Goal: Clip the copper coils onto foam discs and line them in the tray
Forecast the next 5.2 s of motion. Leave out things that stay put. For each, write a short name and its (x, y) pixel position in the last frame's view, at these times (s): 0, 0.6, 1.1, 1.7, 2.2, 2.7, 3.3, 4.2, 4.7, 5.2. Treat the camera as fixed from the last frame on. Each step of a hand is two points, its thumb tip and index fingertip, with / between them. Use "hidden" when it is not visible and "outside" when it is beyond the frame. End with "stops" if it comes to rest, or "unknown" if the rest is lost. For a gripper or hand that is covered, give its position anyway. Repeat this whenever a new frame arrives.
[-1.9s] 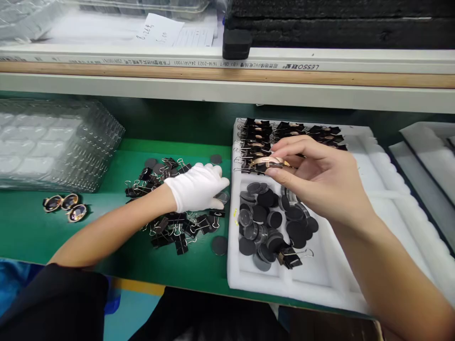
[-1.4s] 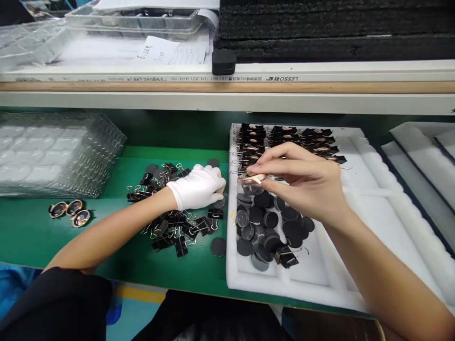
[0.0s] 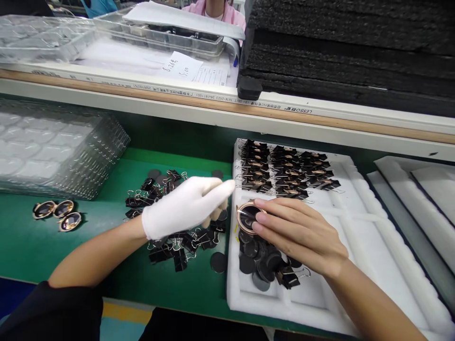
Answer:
copper ring with dark face: (250, 217) (248, 221) (251, 227) (252, 227) (251, 227) (249, 221) (248, 227) (248, 208) (253, 209) (264, 190)
left hand: (239, 189)/(224, 212) (240, 206)/(222, 219) (248, 214)/(226, 225) (246, 214)/(225, 224) (245, 216)/(226, 225) (251, 224)/(218, 228) (246, 204)/(226, 230) (233, 190)/(217, 206) (233, 209)/(206, 208) (238, 206)/(210, 211)
right hand: (264, 230)/(249, 236) (258, 226)/(247, 246) (263, 237)/(252, 242) (258, 232)/(253, 250) (260, 234)/(250, 245) (263, 239)/(251, 243) unknown

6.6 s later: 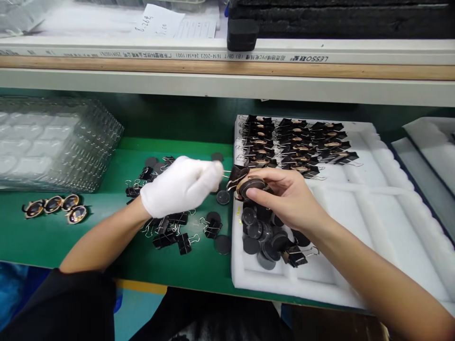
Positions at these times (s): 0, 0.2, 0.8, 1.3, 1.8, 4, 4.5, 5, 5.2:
copper ring with dark face: (252, 187) (251, 192) (266, 199) (258, 184) (291, 179) hidden hidden hidden hidden
copper ring with dark face: (77, 214) (77, 214) (77, 214) (77, 214) hidden (75, 219) (99, 212) (103, 204) (106, 186)
black foam disc: hidden hidden hidden hidden hidden hidden hidden (258, 218) (233, 209)
black binder clip: hidden hidden (281, 194) (294, 186) (306, 178) hidden hidden hidden hidden
black binder clip: (237, 176) (236, 181) (249, 204) (247, 185) (273, 186) hidden hidden hidden hidden
left hand: (228, 171)/(205, 194) (232, 196)/(201, 194) (235, 215)/(207, 211) (241, 178)/(220, 210) (237, 204)/(246, 173) (90, 216)/(61, 216) (109, 214)/(88, 205) (94, 202)/(94, 204) (96, 187)/(90, 179)
right hand: (243, 191)/(241, 187) (241, 197)/(239, 192) (263, 210)/(260, 201) (258, 193)/(253, 194) (288, 188)/(276, 158) unknown

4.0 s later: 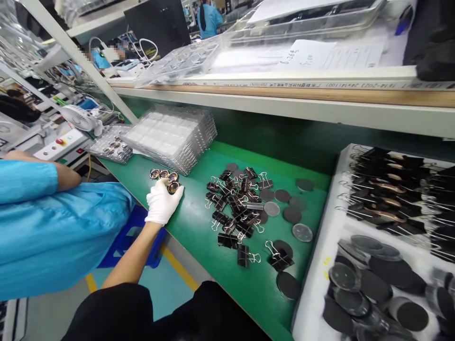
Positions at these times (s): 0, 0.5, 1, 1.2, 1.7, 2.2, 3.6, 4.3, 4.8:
copper ring with dark face: (173, 188) (187, 189) (192, 185) (201, 173) (403, 237) (392, 227) (444, 256) outside outside
black foam disc: hidden hidden (396, 288) (350, 255) (367, 225) (365, 227) (391, 256) (418, 234) outside
black binder clip: hidden hidden hidden hidden hidden hidden (366, 226) (372, 223) (430, 227)
left hand: (181, 189)/(167, 182) (193, 193)/(182, 181) (188, 181)/(186, 182) (197, 171)/(194, 164) (369, 204)/(358, 205) (364, 233)/(373, 197) (339, 239)/(300, 218) (343, 229)/(304, 222) (313, 190)/(282, 195)

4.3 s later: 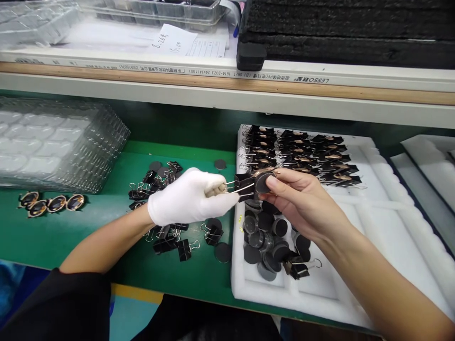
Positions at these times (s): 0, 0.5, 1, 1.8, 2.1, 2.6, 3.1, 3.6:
copper ring with dark face: (265, 182) (285, 172) (257, 182) (246, 210) (261, 197) (264, 206) stops
black foam disc: (264, 184) (284, 174) (260, 185) (247, 214) (262, 200) (264, 208) (263, 211) (261, 215)
black binder clip: (246, 186) (268, 177) (259, 202) (253, 230) (271, 216) (274, 213) (277, 210) (279, 209)
black binder clip: hidden hidden (206, 186) (235, 199) (235, 187) (247, 208) stops
left hand: (233, 198)/(209, 203) (209, 173)/(192, 185) (202, 180)/(188, 187) (230, 213)/(200, 207) (220, 192)/(195, 195) (227, 209)/(206, 212) (242, 187)/(231, 227) (245, 207)/(231, 207)
right hand: (262, 178)/(257, 174) (281, 163)/(278, 167) (257, 175)/(249, 183) (241, 214)/(232, 215) (255, 197)/(247, 205) (256, 223)/(257, 222) (262, 211)/(254, 208) (268, 229)/(253, 188)

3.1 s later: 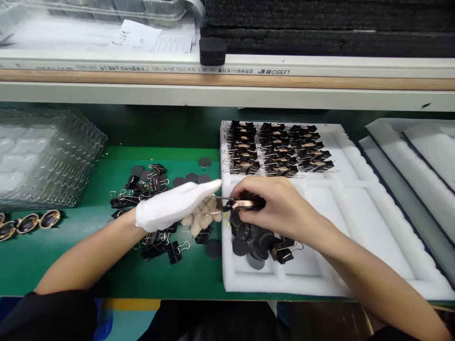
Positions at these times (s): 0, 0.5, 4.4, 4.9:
copper ring with dark face: (50, 219) (50, 219) (76, 224) (103, 219)
copper ring with dark face: (28, 224) (28, 224) (55, 225) hidden
left hand: (221, 183)/(215, 224) (225, 202)/(214, 204) (65, 222)/(46, 213) (114, 229)/(108, 212)
right hand: (244, 205)/(236, 203) (247, 221)/(233, 183) unknown

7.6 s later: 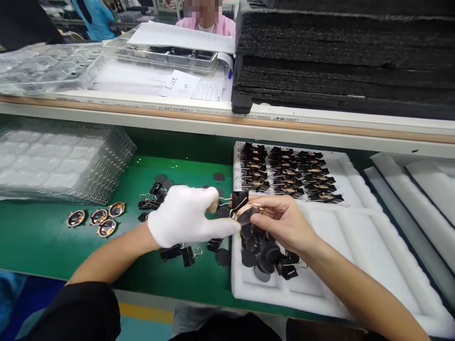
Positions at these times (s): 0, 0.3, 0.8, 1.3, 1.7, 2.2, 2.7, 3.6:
copper ring with dark face: (246, 212) (251, 221) (268, 197) (266, 198) (263, 200) (260, 212) (252, 206) (286, 194)
black foam disc: (247, 216) (251, 225) (270, 197) (266, 200) (264, 202) hidden hidden hidden
black binder clip: (240, 200) (243, 203) (246, 201) (248, 201) (248, 201) (243, 206) (244, 205) (272, 190)
left hand: (235, 221)/(206, 213) (239, 215)/(213, 219) (242, 211)/(223, 217) (243, 208)/(226, 217) (242, 211)/(227, 215) (239, 198)/(244, 203) (241, 201)/(239, 200) (185, 189)/(169, 194)
right hand: (248, 217)/(240, 213) (253, 226)/(249, 216) (272, 197)/(266, 191) (265, 198)/(259, 196) (262, 200)/(255, 196) (260, 211)/(259, 193) (248, 210)/(246, 198) (290, 180)/(273, 177)

